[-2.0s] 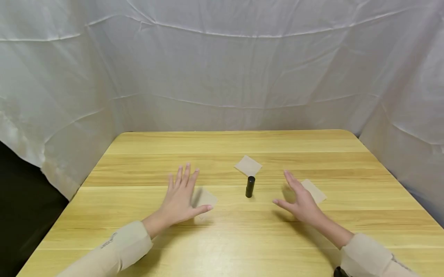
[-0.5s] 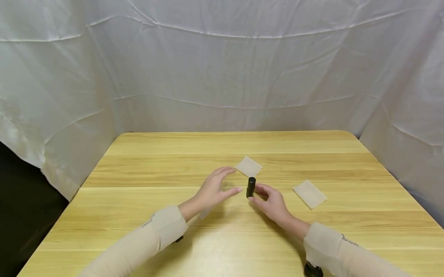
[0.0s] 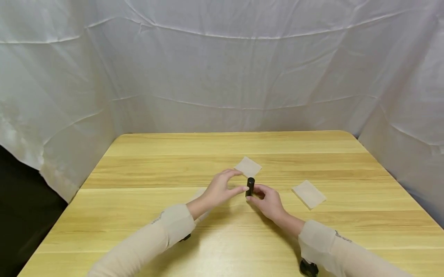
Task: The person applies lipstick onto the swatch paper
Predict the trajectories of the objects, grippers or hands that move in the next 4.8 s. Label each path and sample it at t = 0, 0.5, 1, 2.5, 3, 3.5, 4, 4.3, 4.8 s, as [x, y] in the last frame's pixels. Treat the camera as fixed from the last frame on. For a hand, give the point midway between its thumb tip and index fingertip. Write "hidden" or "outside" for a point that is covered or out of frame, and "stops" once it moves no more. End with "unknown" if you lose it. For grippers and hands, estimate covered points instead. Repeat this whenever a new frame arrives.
black lipstick cap: [250, 183] [250, 183] [250, 183] [243, 189] [241, 189] [239, 191] [236, 192] stops
left hand: [247, 180] [254, 182] [253, 183] [242, 188] [239, 189] [237, 191] [240, 194] stops

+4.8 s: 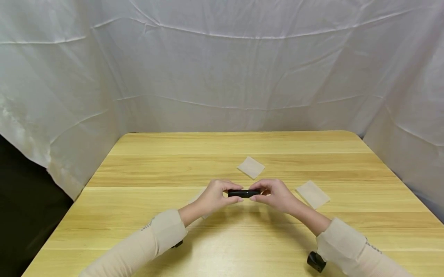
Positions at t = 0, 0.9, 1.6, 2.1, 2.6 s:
red lipstick with black base: [254, 193] [253, 196] [253, 200] [253, 203] [255, 204]
black lipstick cap: [237, 193] [235, 196] [235, 200] stops
left hand: [244, 195] [243, 198] [243, 204] [244, 206] [245, 207]
right hand: [252, 195] [248, 198] [250, 204] [249, 207] [251, 208]

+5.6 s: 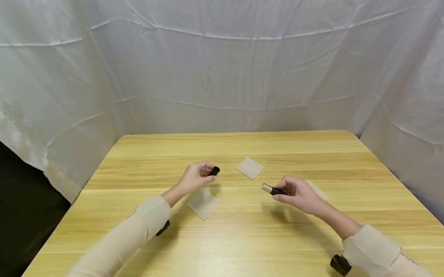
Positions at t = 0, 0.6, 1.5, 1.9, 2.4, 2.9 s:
red lipstick with black base: [275, 191] [267, 193] [265, 195] [265, 196] [263, 193] [258, 189]
left hand: [217, 174] [220, 173] [217, 174] [218, 174] [216, 165] [214, 161]
right hand: [275, 194] [268, 197] [266, 198] [267, 198] [264, 195] [258, 191]

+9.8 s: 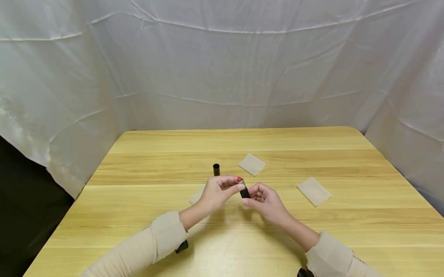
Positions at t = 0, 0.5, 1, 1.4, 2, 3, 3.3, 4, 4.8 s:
red lipstick with black base: [243, 192] [243, 191] [243, 191] [242, 191] [240, 184] [239, 184] [237, 183] [230, 184] [223, 186]
left hand: [245, 184] [244, 185] [242, 185] [240, 185] [227, 183] [203, 193] [203, 194] [203, 197] [204, 199]
right hand: [246, 198] [245, 198] [245, 197] [244, 196] [243, 190] [244, 186] [241, 185] [234, 186] [227, 187]

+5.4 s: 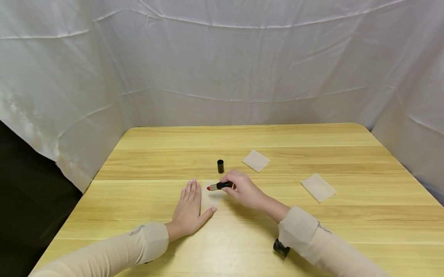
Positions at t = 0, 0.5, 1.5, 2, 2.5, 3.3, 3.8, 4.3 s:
red lipstick with black base: [220, 186] [215, 190] [212, 191] [210, 192] [209, 193] [211, 194] [214, 195] [219, 197]
right hand: [222, 187] [218, 190] [215, 193] [213, 192] [212, 193] [217, 192] [220, 194] [224, 196]

